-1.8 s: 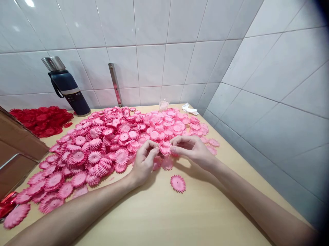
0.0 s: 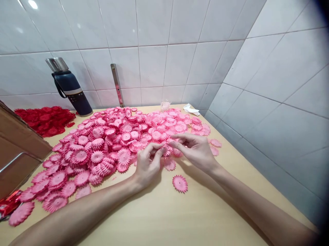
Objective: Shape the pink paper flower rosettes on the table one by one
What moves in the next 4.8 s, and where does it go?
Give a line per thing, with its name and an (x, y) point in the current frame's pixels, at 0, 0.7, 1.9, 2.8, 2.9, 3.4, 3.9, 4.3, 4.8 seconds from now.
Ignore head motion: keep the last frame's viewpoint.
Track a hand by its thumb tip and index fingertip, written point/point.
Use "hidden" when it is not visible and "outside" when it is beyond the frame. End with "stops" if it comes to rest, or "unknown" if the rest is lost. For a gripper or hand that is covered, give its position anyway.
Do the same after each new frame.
small stack of pink paper rosettes: (167, 148) (165, 144) (165, 143) (170, 152) (167, 157) (165, 149) stops
left hand: (165, 150)/(166, 148) (162, 148)/(163, 147) (162, 148)/(162, 148) (170, 154)/(172, 158) (169, 160)/(171, 161) (157, 148)/(164, 153) (167, 148)/(167, 147) (168, 149)/(165, 144) (164, 145)/(161, 145)
right hand: (171, 144)/(170, 138) (166, 146)/(164, 140) (169, 135)/(167, 141) (172, 142)/(174, 145) (187, 128)/(188, 135) (171, 142)/(179, 148) (169, 153)/(173, 147) (171, 150)/(177, 144) (170, 148)/(178, 144)

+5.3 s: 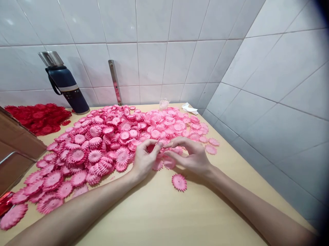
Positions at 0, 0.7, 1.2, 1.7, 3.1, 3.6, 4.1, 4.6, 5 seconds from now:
small stack of pink paper rosettes: (164, 146) (166, 144) (164, 146) (168, 145) (166, 145) (164, 146) (166, 147) (157, 145) (163, 144)
left hand: (165, 143)/(165, 146) (167, 147)/(167, 146) (166, 145)/(162, 155) (171, 150)/(169, 152) (168, 146)/(166, 151) (167, 146)/(163, 156) (170, 149)/(166, 153) (154, 149)/(158, 131) (166, 149)/(162, 135)
right hand: (168, 153)/(171, 149) (169, 148)/(172, 142) (167, 152)/(170, 144) (172, 147)/(175, 145) (170, 148)/(170, 138) (168, 151)/(168, 142) (186, 130)/(193, 127) (176, 136)/(178, 136) (168, 146)/(167, 141)

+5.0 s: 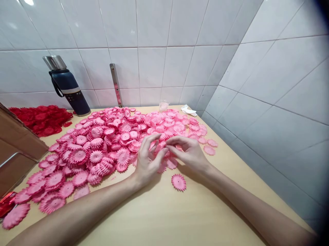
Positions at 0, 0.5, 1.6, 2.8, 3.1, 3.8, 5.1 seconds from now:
small stack of pink paper rosettes: (163, 145) (165, 144) (164, 143) (170, 147) (167, 145) (166, 144) (162, 143)
left hand: (165, 150)/(162, 136) (165, 147)/(162, 136) (166, 147)/(161, 143) (171, 153)/(171, 145) (164, 149)/(163, 144) (168, 149)/(165, 139) (164, 145)/(159, 137)
right hand: (168, 146)/(166, 142) (174, 139)/(174, 134) (171, 150)/(169, 141) (172, 146)/(174, 142) (172, 143)/(176, 142) (171, 146)/(169, 148) (178, 136)/(184, 138)

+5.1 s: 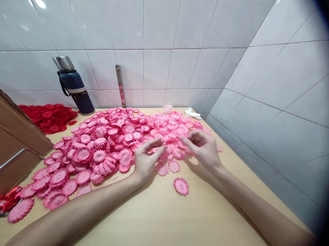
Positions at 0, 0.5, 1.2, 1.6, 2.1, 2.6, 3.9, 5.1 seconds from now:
left hand: (167, 147)/(162, 139) (172, 154)/(169, 143) (166, 147)/(165, 149) (164, 146)/(163, 149) (166, 146)/(165, 147) (166, 147)/(167, 150) (165, 144)/(165, 145) (171, 150)/(172, 148)
right hand: (182, 139)/(188, 141) (175, 150)/(176, 146) (176, 144)/(183, 147) (178, 143)/(184, 145) (174, 147)/(172, 147) (171, 148)/(175, 153) (183, 137)/(180, 137) (173, 150)/(169, 153)

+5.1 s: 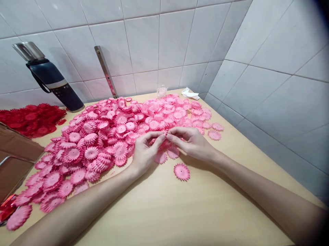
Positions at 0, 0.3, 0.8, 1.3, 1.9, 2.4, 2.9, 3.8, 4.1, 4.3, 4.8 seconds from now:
small stack of pink paper rosettes: (166, 136) (164, 137) (164, 137) (164, 137) (158, 139) (151, 138) (165, 134) (161, 136) (159, 136) (158, 136) (166, 137)
left hand: (166, 137)/(168, 135) (164, 136)/(166, 135) (164, 136)/(166, 138) (163, 136)/(164, 139) (153, 134)/(155, 139) (150, 130)/(148, 128) (165, 138)/(165, 135) (161, 135)/(162, 135) (160, 135)/(160, 133) (159, 135)/(159, 134) (168, 141)/(167, 137)
right hand: (168, 137)/(165, 140) (166, 141)/(163, 141) (167, 140)/(166, 143) (167, 139)/(167, 142) (173, 132)/(176, 135) (183, 120)/(184, 121) (167, 139)/(167, 143) (166, 146)/(166, 146) (166, 152)/(164, 148) (166, 162)/(164, 155) (168, 136)/(171, 131)

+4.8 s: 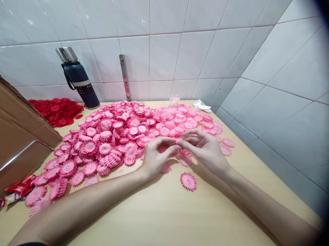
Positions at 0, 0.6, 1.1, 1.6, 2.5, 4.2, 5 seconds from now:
right hand: (180, 143)/(183, 139) (181, 142)/(189, 142) (179, 143)/(185, 141) (181, 144)/(185, 141) (181, 144)/(185, 141) (202, 125)/(215, 125) (177, 144)/(183, 143)

